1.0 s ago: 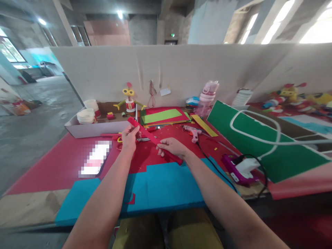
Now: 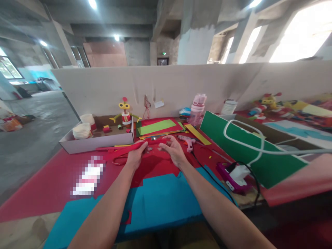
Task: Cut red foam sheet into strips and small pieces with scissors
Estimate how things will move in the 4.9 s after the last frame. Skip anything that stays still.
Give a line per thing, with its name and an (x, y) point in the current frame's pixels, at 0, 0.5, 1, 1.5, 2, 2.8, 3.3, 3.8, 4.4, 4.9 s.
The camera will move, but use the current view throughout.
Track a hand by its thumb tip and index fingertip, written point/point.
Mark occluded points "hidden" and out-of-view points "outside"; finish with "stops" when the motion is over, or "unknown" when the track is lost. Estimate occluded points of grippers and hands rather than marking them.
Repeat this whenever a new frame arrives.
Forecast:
long red foam strip: (136, 145) (133, 147) (130, 152) (136, 152) (149, 146) (162, 146) (166, 146) (167, 147) (170, 146) (173, 144)
left hand: (148, 142)/(148, 145) (146, 142)/(147, 146) (150, 142)/(151, 150) (154, 144)/(155, 152) (148, 141)/(150, 151) (151, 142)/(151, 154) (151, 142)/(151, 153) (147, 141)/(148, 153) (140, 138)/(141, 149) (146, 144)/(145, 150)
right hand: (161, 144)/(163, 140) (162, 142)/(164, 139) (164, 139)/(164, 144) (156, 143)/(158, 154) (162, 141)/(164, 151) (157, 143)/(160, 154) (156, 145)/(159, 154) (157, 145)/(160, 153) (160, 143)/(162, 150) (164, 141)/(163, 148)

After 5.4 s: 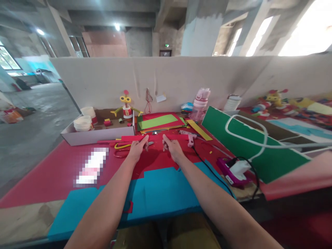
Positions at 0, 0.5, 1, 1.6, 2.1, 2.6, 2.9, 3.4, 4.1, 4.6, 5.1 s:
long red foam strip: (155, 138) (149, 136) (148, 137) (156, 139) (157, 140) (158, 138) (168, 132) (146, 139) (133, 137) (156, 140) (161, 138)
left hand: (148, 136)/(147, 147) (141, 135)/(140, 144) (138, 134)/(138, 143) (147, 136)/(149, 146) (148, 137)/(149, 148) (135, 132)/(136, 142) (130, 131)/(132, 138) (149, 137)/(149, 147) (138, 133)/(139, 140) (151, 139)/(152, 148) (136, 133)/(138, 140)
right hand: (164, 134)/(163, 144) (170, 132)/(169, 140) (173, 131)/(173, 138) (161, 136)/(161, 145) (160, 137)/(162, 146) (165, 135)/(167, 143) (172, 131)/(171, 139) (162, 137)/(162, 145) (169, 134)/(170, 139) (162, 138)/(163, 141) (168, 135)/(169, 138)

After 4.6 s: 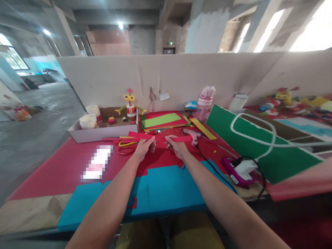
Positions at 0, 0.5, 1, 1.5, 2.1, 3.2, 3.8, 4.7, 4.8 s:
long red foam strip: (160, 138) (165, 136) (170, 131) (171, 131) (170, 133) (171, 134) (166, 131) (162, 135) (164, 137)
left hand: (155, 137)/(156, 146) (140, 131)/(142, 138) (137, 141)/(140, 137) (135, 130)/(138, 126) (115, 125)/(119, 124) (129, 125)/(135, 131) (142, 135)/(144, 129) (141, 134)/(139, 133) (142, 136)/(140, 136)
right hand: (166, 136)/(166, 139) (171, 133)/(173, 136) (175, 131)/(177, 135) (177, 130)/(179, 134) (175, 131)/(178, 136) (175, 131)/(178, 136) (173, 132)/(173, 132) (184, 127)/(183, 133) (190, 126)/(189, 131)

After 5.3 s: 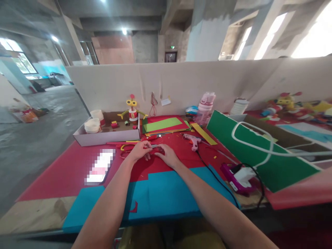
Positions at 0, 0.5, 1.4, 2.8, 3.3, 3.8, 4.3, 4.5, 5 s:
red utility knife: (154, 138) (154, 138) (154, 136) (133, 159) (132, 160) (131, 160) (131, 159) (132, 159) (134, 161)
left hand: (155, 149)/(151, 148) (142, 139)/(142, 143) (151, 139)/(152, 137) (129, 161)/(132, 154) (127, 163)/(130, 157) (127, 162)/(129, 156) (127, 161)/(129, 155) (128, 162)/(129, 155) (132, 163)/(134, 157)
right hand: (154, 154)/(154, 149) (157, 152)/(153, 153) (148, 167)/(147, 154) unknown

